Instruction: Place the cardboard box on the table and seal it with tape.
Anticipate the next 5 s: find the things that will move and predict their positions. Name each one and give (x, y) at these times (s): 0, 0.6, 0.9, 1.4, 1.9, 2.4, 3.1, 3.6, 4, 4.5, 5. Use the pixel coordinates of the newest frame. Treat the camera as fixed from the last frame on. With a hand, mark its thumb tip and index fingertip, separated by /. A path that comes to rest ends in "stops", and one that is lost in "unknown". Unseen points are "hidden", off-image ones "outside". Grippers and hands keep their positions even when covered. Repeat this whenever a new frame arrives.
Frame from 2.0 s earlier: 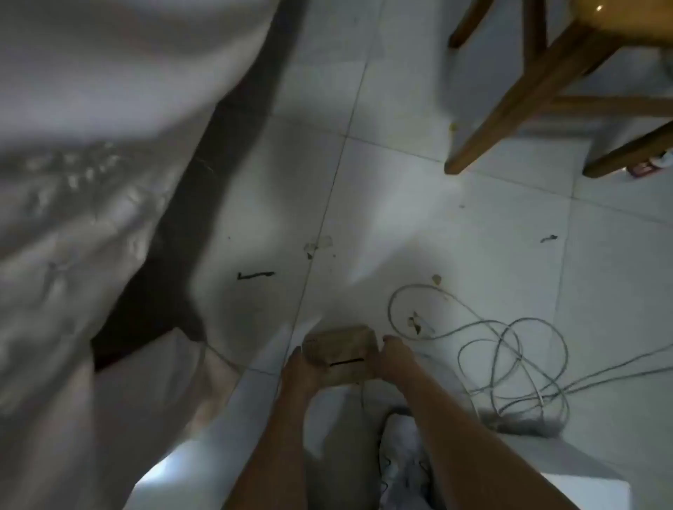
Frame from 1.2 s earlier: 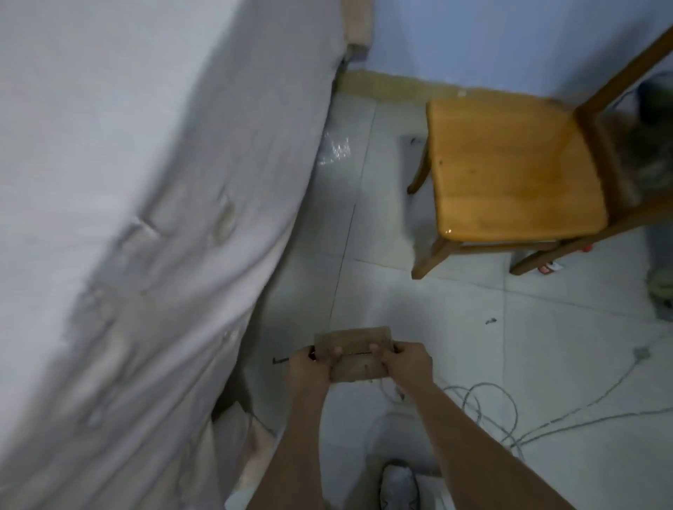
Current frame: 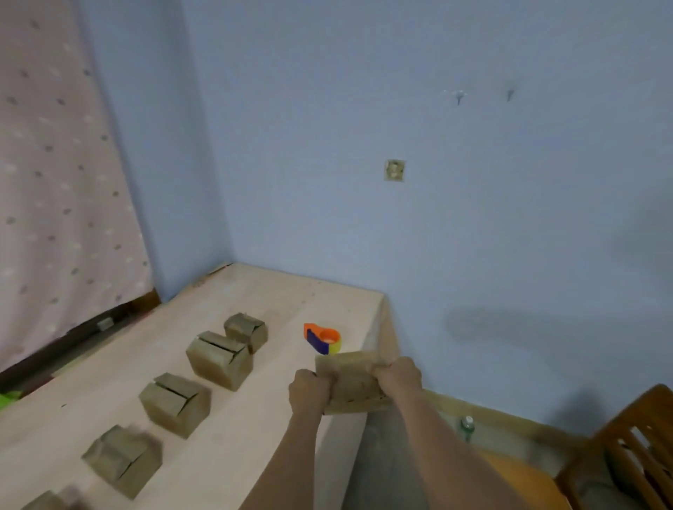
small cardboard box: (353, 382) (353, 324) (369, 301) (359, 285) (344, 282) (338, 286) (346, 294) (345, 293) (344, 294) (345, 294) (353, 287)
orange and blue tape dispenser: (322, 338) (322, 338) (322, 338) (322, 338) (322, 338) (322, 338) (322, 338) (322, 338) (321, 336) (322, 323) (333, 279)
left hand: (326, 374)/(319, 386) (342, 314)/(329, 328) (358, 299)/(353, 309) (352, 285)/(343, 295) (336, 283)/(329, 293) (331, 290)/(325, 301) (340, 301)/(339, 310) (335, 304)/(338, 311) (325, 338)/(317, 345) (324, 330)/(318, 328) (334, 274)/(329, 283)
right hand: (370, 362)/(390, 365) (364, 314)/(378, 323) (377, 293)/(387, 298) (366, 279)/(369, 285) (349, 277)/(353, 281) (340, 281)/(343, 286) (346, 288)/(349, 292) (347, 301)/(332, 287) (347, 304)/(334, 288) (349, 303)/(332, 289) (344, 284)/(333, 278)

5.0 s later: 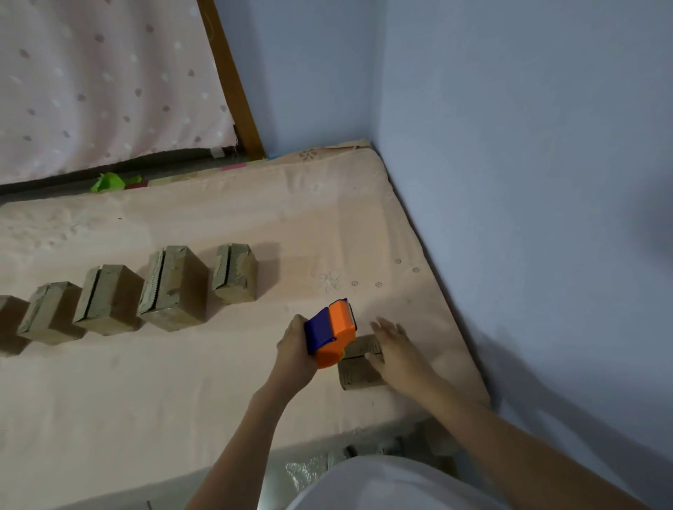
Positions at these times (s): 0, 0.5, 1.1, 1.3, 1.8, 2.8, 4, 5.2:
orange and blue tape dispenser: (329, 333) (358, 339) (361, 339) (364, 340) (362, 343) (341, 349) (328, 358) (330, 358)
left hand: (331, 331)/(315, 335) (344, 351)/(340, 331) (349, 350)/(343, 326) (349, 350)/(342, 324) (348, 351)/(342, 320) (312, 382)/(317, 347) (296, 396)/(303, 356) (307, 376)/(312, 342)
right hand: (365, 348)/(371, 316) (388, 323)/(385, 328) (392, 334)/(390, 335) (392, 335)/(392, 335) (394, 335)/(395, 337) (432, 342)/(432, 346) (412, 350)/(413, 356) (373, 351)/(403, 340)

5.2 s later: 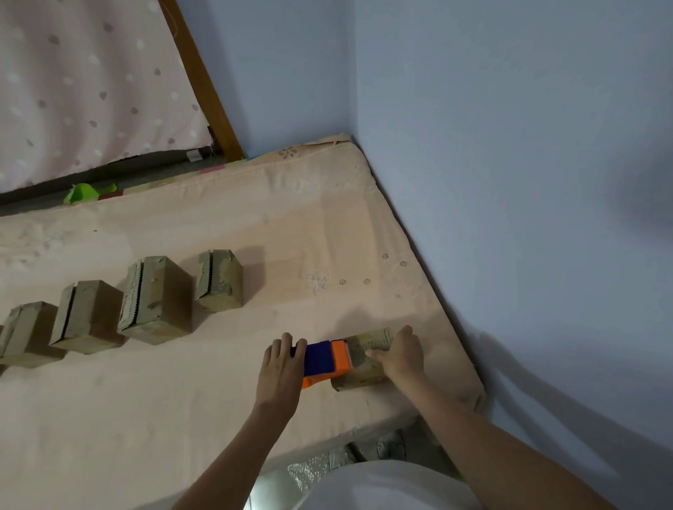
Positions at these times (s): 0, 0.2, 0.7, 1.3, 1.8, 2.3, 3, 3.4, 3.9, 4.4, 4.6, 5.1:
orange and blue tape dispenser: (322, 361) (321, 361) (293, 373) (282, 374) (292, 365) (286, 372) stops
left hand: (299, 381)/(302, 345) (299, 379)/(302, 344) (270, 395)/(274, 359) (264, 381)/(271, 351) (273, 377)/(273, 372) (321, 355)/(320, 352) (332, 363)/(336, 362) (317, 354)/(321, 355) (345, 347)/(337, 354) (358, 362)/(341, 355) (341, 363)/(335, 354) (349, 348)/(335, 365)
right hand: (364, 350)/(394, 336) (367, 353)/(396, 337) (368, 352)/(394, 341) (369, 353)/(396, 339) (369, 352)/(397, 339) (376, 353)/(395, 349) (379, 354)/(393, 351) (364, 341)/(395, 344) (381, 342)/(393, 350) (362, 366)/(388, 348) (382, 357)/(390, 353) (380, 339)/(393, 349)

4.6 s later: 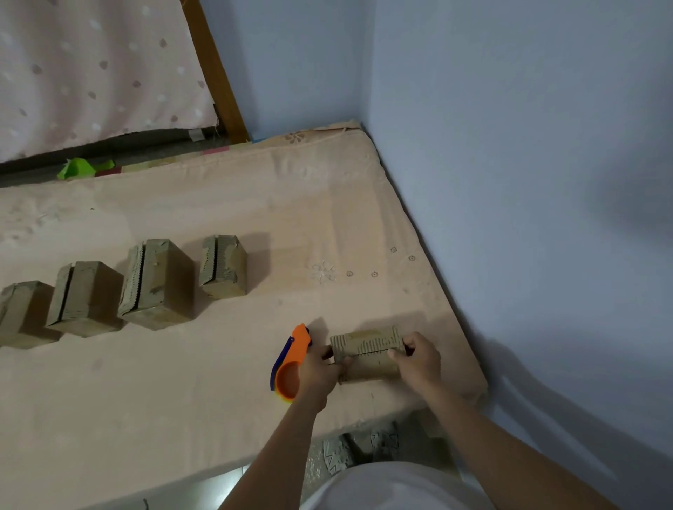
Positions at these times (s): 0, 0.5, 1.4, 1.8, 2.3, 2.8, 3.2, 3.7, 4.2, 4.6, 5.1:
small cardboard box: (369, 354) (369, 353) (370, 341) (368, 337) (369, 338) (367, 338) (367, 340) (367, 339) (368, 339) (372, 345) (372, 345)
orange and blue tape dispenser: (291, 364) (291, 364) (291, 364) (291, 364) (291, 364) (291, 364) (296, 364) (298, 365) (300, 353) (321, 338) (333, 341)
left hand: (349, 357)/(342, 348) (357, 342)/(343, 359) (353, 337)/(323, 322) (360, 347)/(355, 340) (359, 345)/(351, 335) (361, 349)/(350, 339) (280, 360)/(273, 336) (278, 370)/(279, 364) (278, 360)/(279, 345) (302, 348)/(305, 330) (322, 348)/(317, 323)
right hand: (390, 352)/(399, 349) (389, 334)/(403, 345) (375, 340)/(393, 338) (377, 344)/(379, 335) (378, 347)/(378, 339) (376, 352)/(378, 341) (374, 353)/(379, 340) (374, 352)/(380, 341) (380, 341)/(387, 336) (350, 316)/(346, 319) (364, 339)/(367, 328)

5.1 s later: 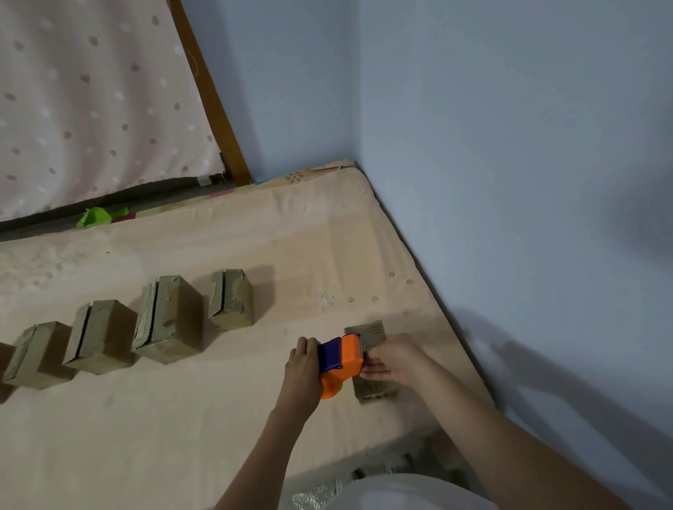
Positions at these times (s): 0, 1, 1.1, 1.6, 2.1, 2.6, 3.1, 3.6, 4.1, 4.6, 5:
orange and blue tape dispenser: (336, 363) (337, 379) (327, 381) (330, 392) stops
left hand: (326, 370)/(321, 346) (325, 389)/(315, 364) (316, 391)/(305, 366) (310, 430)/(306, 394) (312, 417)/(309, 385) (311, 413)/(310, 381) (314, 408)/(311, 375) stops
right hand: (365, 359)/(369, 348) (406, 367)/(406, 367) (407, 368)/(409, 370) (410, 377)/(409, 385) (405, 380)/(407, 388) (401, 377)/(404, 386) (406, 373)/(407, 366) (392, 376)/(400, 369) (379, 374)/(396, 371) (361, 382)/(379, 369) (362, 384)/(381, 370)

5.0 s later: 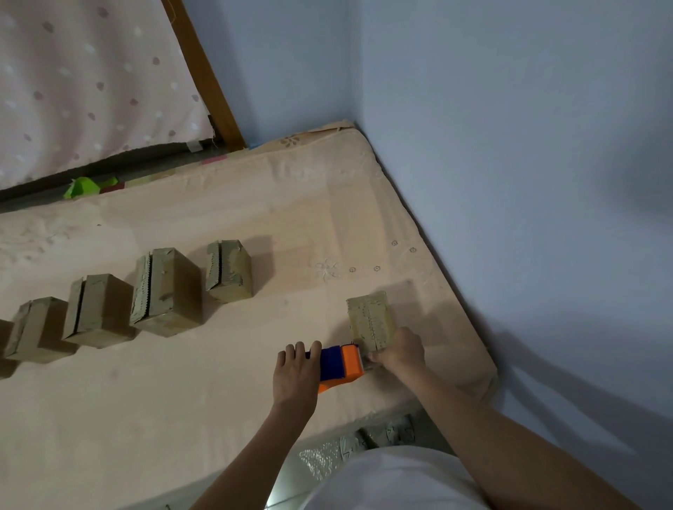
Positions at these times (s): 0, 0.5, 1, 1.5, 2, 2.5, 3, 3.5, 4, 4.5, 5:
orange and blue tape dispenser: (336, 365) (325, 368) (318, 370) (309, 369) (313, 364) (304, 365) stops
left hand: (314, 378)/(314, 343) (304, 377)/(305, 344) (290, 383)/(296, 348) (303, 381)/(302, 352) (293, 372)/(290, 366) (341, 353)/(338, 346) (361, 356)/(356, 354) (363, 360)/(358, 357) (365, 360)/(367, 355) (362, 375)/(364, 360) (336, 333)/(341, 315)
right hand: (365, 354)/(384, 340) (366, 355)/(385, 339) (366, 354)/(386, 342) (366, 354)/(386, 344) (367, 356)/(388, 342) (369, 352)/(391, 341) (370, 352)/(390, 341) (367, 354)/(388, 344) (368, 354)/(388, 345) (380, 337)/(388, 346) (404, 309)/(393, 313)

